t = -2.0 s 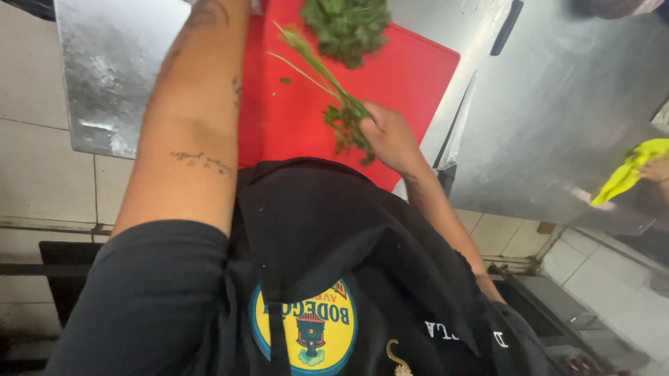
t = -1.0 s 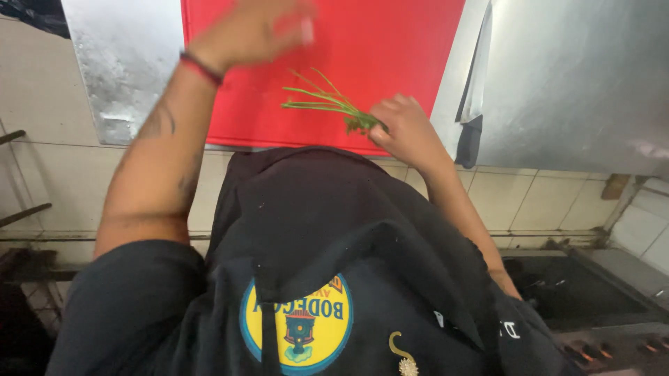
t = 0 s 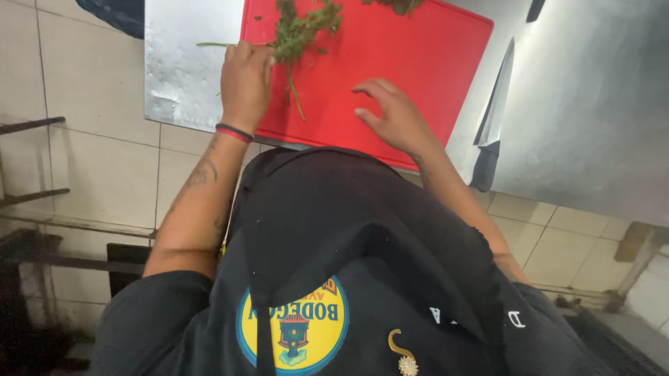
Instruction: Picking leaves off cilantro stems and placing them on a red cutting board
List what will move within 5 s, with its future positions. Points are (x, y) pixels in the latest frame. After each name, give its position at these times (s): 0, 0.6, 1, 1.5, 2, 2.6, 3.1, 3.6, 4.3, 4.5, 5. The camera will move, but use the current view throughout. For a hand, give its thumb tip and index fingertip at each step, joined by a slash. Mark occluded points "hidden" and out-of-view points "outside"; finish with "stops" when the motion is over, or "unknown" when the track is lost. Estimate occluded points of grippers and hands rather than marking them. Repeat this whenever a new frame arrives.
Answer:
small bunch of cilantro: (296, 33) (285, 57) (285, 45) (273, 43) stops
thin cilantro sprig: hidden (326, 37) (326, 37) (333, 52) (348, 65) (410, 100) (399, 99) (399, 90) (375, 77) (380, 80) (367, 62)
left hand: (270, 61)/(275, 46) (241, 61)/(265, 59) (226, 60)/(253, 62) (269, 93)/(255, 71) (331, 79)/(338, 84) (396, 104)/(395, 115) (393, 101)/(378, 113) (391, 90)/(399, 105) (366, 93)/(359, 90) (372, 83)/(368, 90) (367, 75)/(358, 77)
right hand: (357, 113)/(350, 94) (312, 88)/(297, 53) (285, 80)/(276, 71) (340, 73)/(336, 65) (345, 75)/(357, 59) (418, 104)/(442, 80) (410, 89)/(410, 92) (418, 86)/(425, 89) (391, 77)/(390, 74) (414, 72)/(408, 69) (364, 74)/(369, 82)

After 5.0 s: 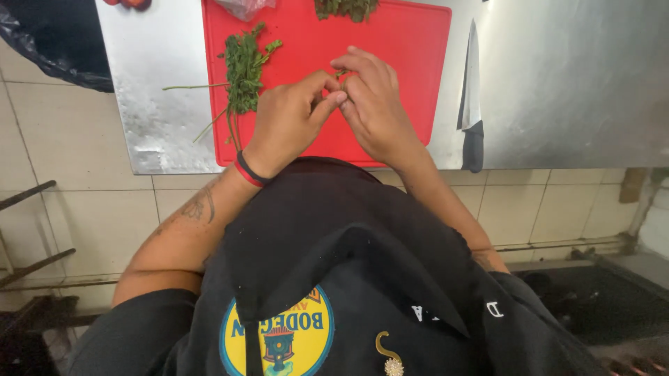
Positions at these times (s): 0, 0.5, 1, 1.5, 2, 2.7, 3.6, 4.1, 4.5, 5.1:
thin cilantro sprig: (340, 84) (340, 86) (365, 106) hidden hidden hidden hidden hidden hidden hidden
branched cilantro sprig: hidden hidden hidden hidden hidden (192, 52) (201, 51) (294, 46) (296, 49) (299, 60)
left hand: (342, 94)/(333, 96) (339, 91)/(333, 96) (355, 112)/(360, 106) (163, 35)/(174, 55) (248, 108)/(229, 108) (201, 99)/(222, 92) (236, 79)/(236, 78) (313, 81)/(312, 71) (328, 89)/(326, 85) (331, 90)/(326, 100)
right hand: (339, 95)/(346, 100) (387, 83)/(383, 65) (372, 100)/(376, 110) (378, 81)/(382, 68) (399, 113)/(400, 105) (296, 122)/(288, 113) (292, 65)/(293, 55) (338, 72)/(344, 58) (342, 85)/(354, 60) (341, 93)/(342, 80)

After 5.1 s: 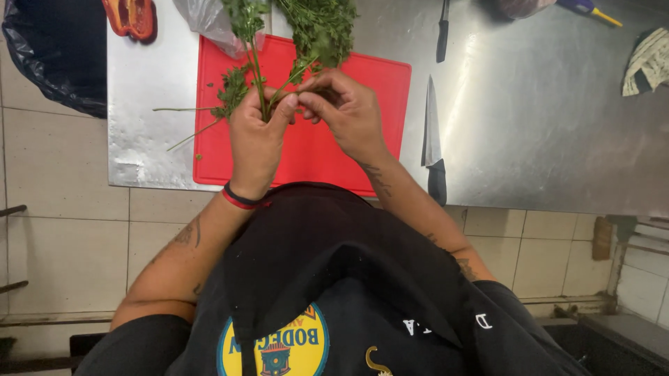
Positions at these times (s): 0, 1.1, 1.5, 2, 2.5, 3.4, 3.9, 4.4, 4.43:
branched cilantro sprig: (267, 68) (294, 73) (317, 90) (300, 87) (293, 87) (307, 83) (319, 90) (328, 94) (324, 93)
left hand: (293, 96)/(289, 105) (297, 105)/(305, 127) (311, 121)/(317, 141) (295, 118)/(303, 139) (289, 118)/(297, 145) (292, 124)/(297, 164) (305, 127)/(314, 141) (303, 126)/(310, 138) (302, 125)/(308, 138)
right hand: (300, 97)/(302, 88) (308, 125)/(303, 99) (322, 114)/(324, 109) (362, 109)/(354, 101) (365, 115)/(353, 107) (353, 113)/(351, 97) (329, 125)/(336, 113) (358, 111)/(356, 103) (361, 108)/(356, 100)

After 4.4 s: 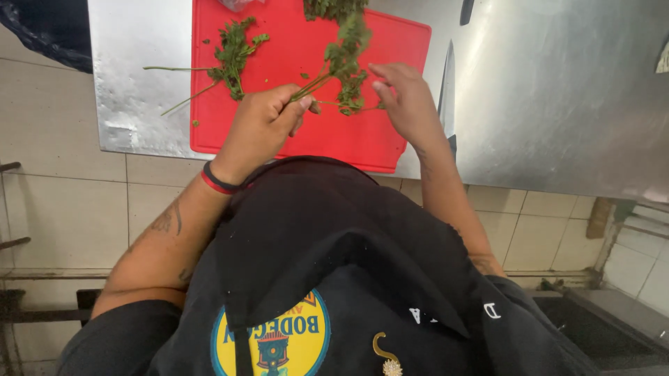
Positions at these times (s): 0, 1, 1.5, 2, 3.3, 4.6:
branched cilantro sprig: (337, 65) (318, 61) (334, 92) (335, 87) (326, 104) (303, 108)
left hand: (310, 101)/(316, 115) (290, 98)/(308, 95) (312, 105)/(314, 117) (310, 98)/(311, 103) (317, 113)/(314, 117) (292, 117)/(298, 109)
right hand: (375, 81)/(369, 72) (378, 92)/(372, 76) (351, 95)/(352, 89) (365, 109)/(359, 106) (379, 83)/(385, 82) (314, 124)/(308, 116)

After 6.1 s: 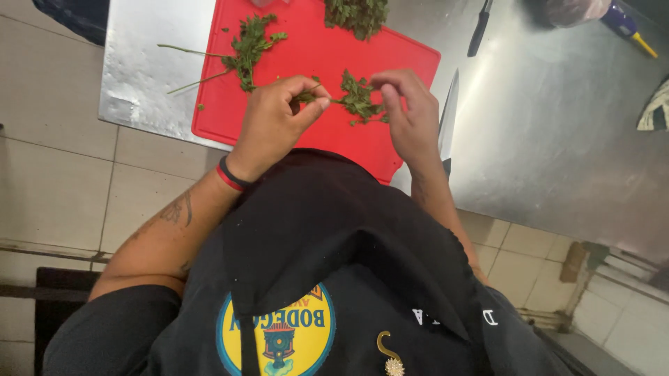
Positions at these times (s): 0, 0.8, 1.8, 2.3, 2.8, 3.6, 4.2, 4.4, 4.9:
branched cilantro sprig: (319, 99) (298, 106) hidden hidden hidden hidden hidden hidden hidden
leafy cilantro sprig: hidden hidden (255, 88) (255, 88) (241, 48) (245, 52) (274, 40) (248, 42) (231, 66)
left hand: (326, 99)/(325, 102) (310, 106)/(306, 107) outside (216, 83)/(200, 80) (234, 97)/(227, 96) (239, 104)/(234, 111) (246, 87)/(235, 79) (273, 78)/(241, 60) (233, 52)/(233, 49)
right hand: (382, 84)/(370, 81) (364, 87)/(357, 81) (373, 111)/(378, 110) (330, 124)/(336, 113) (350, 133)/(353, 125) (317, 68)/(336, 36) (271, 84)/(278, 97) (274, 87)/(281, 93) (262, 98)/(276, 103)

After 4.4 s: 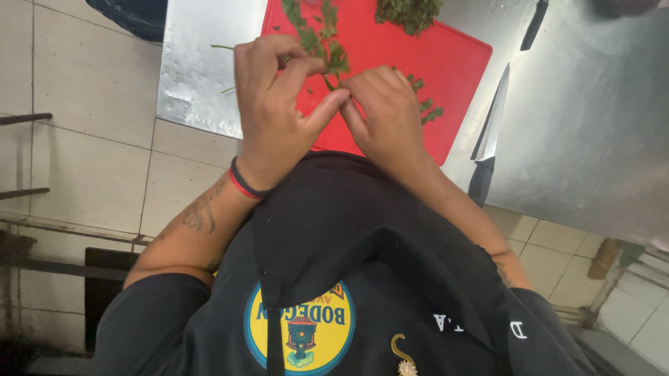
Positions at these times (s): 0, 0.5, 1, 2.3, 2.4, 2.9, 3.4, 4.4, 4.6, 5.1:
leafy cilantro sprig: (322, 47) (300, 70) (284, 71) (402, 73) (405, 75) (400, 57) (422, 78) (418, 75) (402, 86) (406, 73)
left hand: (349, 85)/(320, 68) (309, 59)/(310, 55) outside (394, 107)/(396, 114) (397, 103)/(400, 113) (371, 92)/(372, 117) (397, 105)/(394, 126) (378, 108)/(363, 116) (373, 112)/(359, 123) (380, 107)/(368, 115)
right hand: (343, 91)/(348, 97) (326, 100)/(340, 106) (326, 106)/(337, 108) (386, 107)/(395, 99) (384, 110)/(393, 103) (428, 112)/(422, 90) (419, 118)/(408, 105) (392, 103)/(395, 115) (416, 88)/(422, 105) (412, 104)/(402, 102)

